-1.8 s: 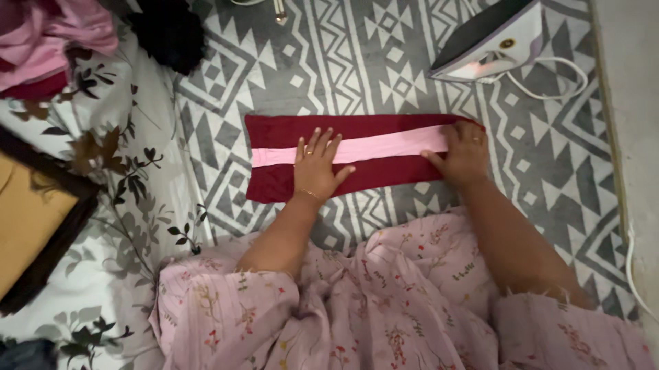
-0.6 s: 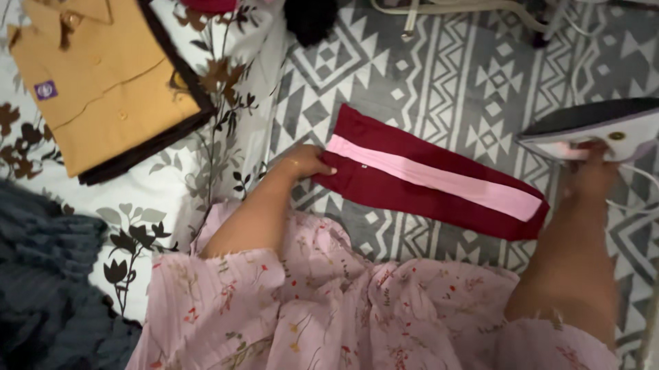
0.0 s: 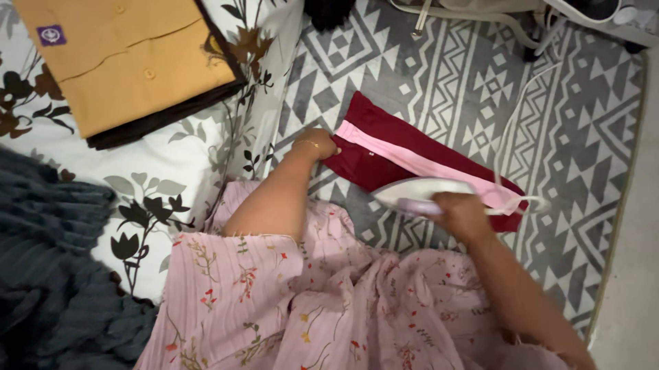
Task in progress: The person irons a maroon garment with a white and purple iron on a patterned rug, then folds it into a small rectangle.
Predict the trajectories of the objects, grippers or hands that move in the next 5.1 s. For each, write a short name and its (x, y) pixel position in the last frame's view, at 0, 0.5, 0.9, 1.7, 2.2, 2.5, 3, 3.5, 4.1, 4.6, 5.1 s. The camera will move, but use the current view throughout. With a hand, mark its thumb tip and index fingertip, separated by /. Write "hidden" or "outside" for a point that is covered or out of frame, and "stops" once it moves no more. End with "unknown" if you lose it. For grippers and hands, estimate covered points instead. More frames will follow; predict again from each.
white and purple iron: (427, 197) (390, 188) (429, 205) (466, 214) (440, 202) (449, 201) (404, 161) (446, 180) (416, 150) (432, 157) (446, 169)
left hand: (339, 153)/(330, 145) (335, 156)/(328, 149) (347, 153)/(333, 145) (346, 150)/(334, 143) (358, 147)/(339, 145) (361, 138)/(343, 136) (350, 130)/(337, 134) (360, 125)/(347, 123) stops
right hand: (428, 212)/(437, 199) (383, 194)/(403, 184) (421, 208)/(440, 200) (459, 218)/(476, 210) (432, 208)/(452, 204) (440, 202)/(461, 194) (400, 164)/(419, 155) (441, 176)/(461, 169) (413, 150)/(429, 141) (429, 156)/(445, 144) (445, 168)/(458, 156)

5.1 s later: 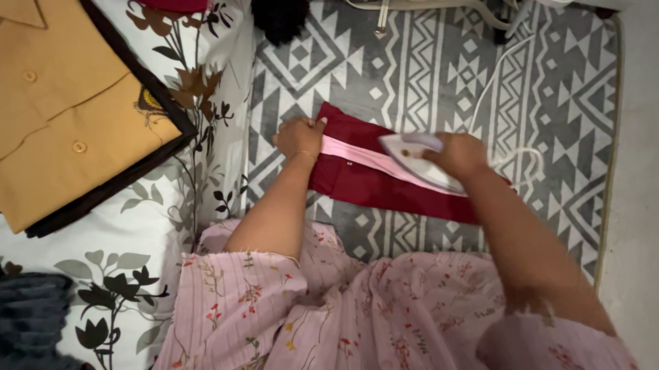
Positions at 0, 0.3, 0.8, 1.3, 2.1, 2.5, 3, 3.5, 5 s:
white and purple iron: (422, 158) (473, 174) (473, 160) (474, 168) (493, 188) (497, 201) (462, 204) (472, 211) (599, 174)
left hand: (325, 122)/(314, 128) (327, 120)/(316, 126) (330, 122)/(317, 126) (330, 122)/(319, 127) (334, 125)/(321, 128) (331, 124)/(319, 127) (328, 124)/(317, 126) (330, 124)/(318, 126) (405, 189)/(406, 150)
right hand: (422, 157)/(434, 142) (468, 171)/(487, 161) (460, 156)/(484, 150) (474, 163)/(488, 168) (495, 181)/(512, 188) (499, 206)/(515, 201) (453, 212)/(478, 206) (457, 220)/(480, 210) (582, 193)/(613, 178)

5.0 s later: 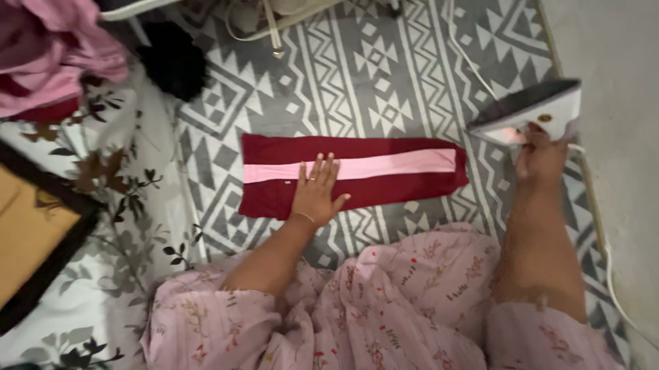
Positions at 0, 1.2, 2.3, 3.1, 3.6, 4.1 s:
maroon pants with pink stripe: (350, 172) (339, 170) (299, 177) stops
white and purple iron: (530, 115) (528, 126) (528, 126) (528, 129) (446, 144) (282, 223)
left hand: (347, 195)/(334, 159) (320, 204)/(320, 178) (260, 175)/(251, 173) (252, 173)/(245, 178) (253, 178)/(245, 178) (257, 180)/(249, 180)
right hand: (532, 137)/(557, 111) (418, 156)/(436, 145) (386, 162)/(391, 149) (533, 138)/(555, 126) (469, 134)/(478, 120) (297, 214)/(313, 199)

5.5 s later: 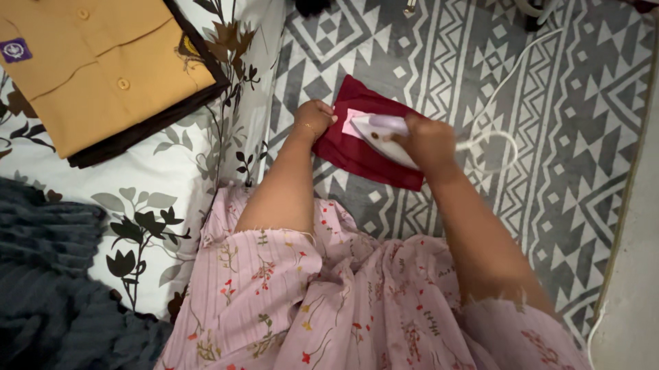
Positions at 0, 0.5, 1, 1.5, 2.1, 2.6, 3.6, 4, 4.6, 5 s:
maroon pants with pink stripe: (373, 136) (373, 136) (373, 136) (373, 136) (378, 136) (445, 69) (398, 134) stops
white and purple iron: (392, 138) (427, 139) (433, 134) (427, 159) (426, 164) (549, 158) (409, 148) (425, 151) (413, 121) (406, 124)
left hand: (335, 121)/(330, 114) (337, 121)/(325, 112) (336, 121)/(321, 109) (336, 121)/(325, 108) (355, 128)/(338, 110) (431, 106)/(437, 66) (360, 157)/(344, 150) (367, 148)/(351, 136) (362, 137)/(352, 134) (358, 139)/(349, 134)
right hand: (390, 141)/(409, 130) (423, 133)/(444, 127) (421, 122)/(446, 120) (426, 155)/(448, 156) (425, 156)/(446, 159) (538, 148)/(566, 161) (394, 140)/(420, 132) (417, 148)/(440, 143) (409, 118)/(432, 112) (404, 119)/(422, 112)

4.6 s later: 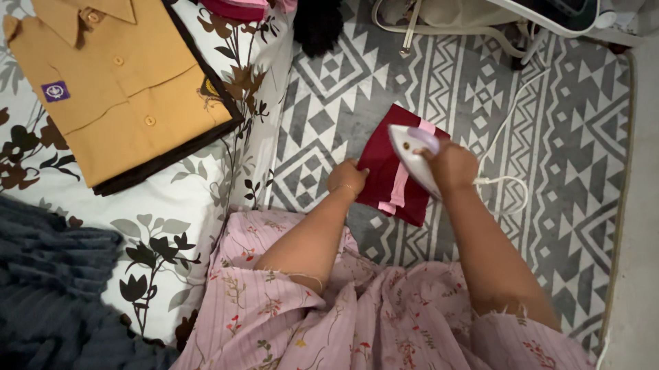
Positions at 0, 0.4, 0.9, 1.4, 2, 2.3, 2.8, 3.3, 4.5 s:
maroon pants with pink stripe: (399, 164) (399, 164) (399, 164) (399, 164) (399, 164) (399, 164) (399, 164) (405, 164) (417, 185)
white and purple iron: (417, 156) (411, 159) (432, 128) (449, 193) (502, 203) (607, 212) (631, 207) (633, 219) (636, 215)
left hand: (369, 169)/(360, 166) (366, 170)/(357, 166) (370, 169)/(361, 166) (369, 165)/(360, 164) (377, 170)/(364, 162) (413, 208)/(413, 164) (396, 208)/(420, 177) (396, 198)/(415, 177) (401, 168)/(401, 168)
right hand: (414, 151)/(435, 146) (409, 152)/(426, 145) (426, 121)/(448, 121) (436, 194)/(448, 183) (481, 205)/(494, 195) (585, 208)/(591, 203) (618, 217)/(618, 217) (597, 227)/(609, 232) (458, 151)/(450, 156)

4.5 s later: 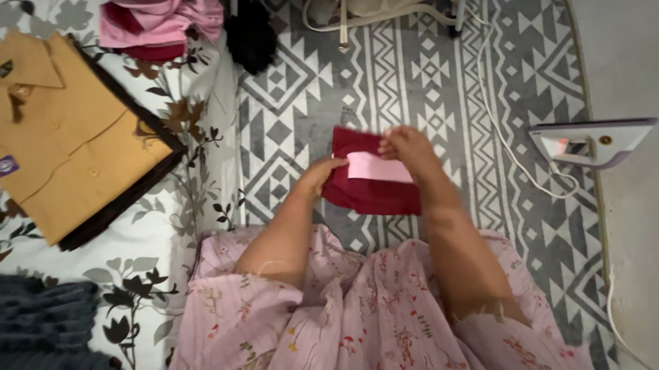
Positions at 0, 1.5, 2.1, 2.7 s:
maroon pants with pink stripe: (376, 173) (356, 158) (71, 2) (50, 102)
left hand: (348, 161)/(352, 160) (340, 178)/(321, 165) (4, 111)/outside (25, 179)/outside
right hand: (393, 130)/(389, 138) (374, 177)/(371, 158) (138, 77)/(110, 6) (123, 126)/(121, 106)

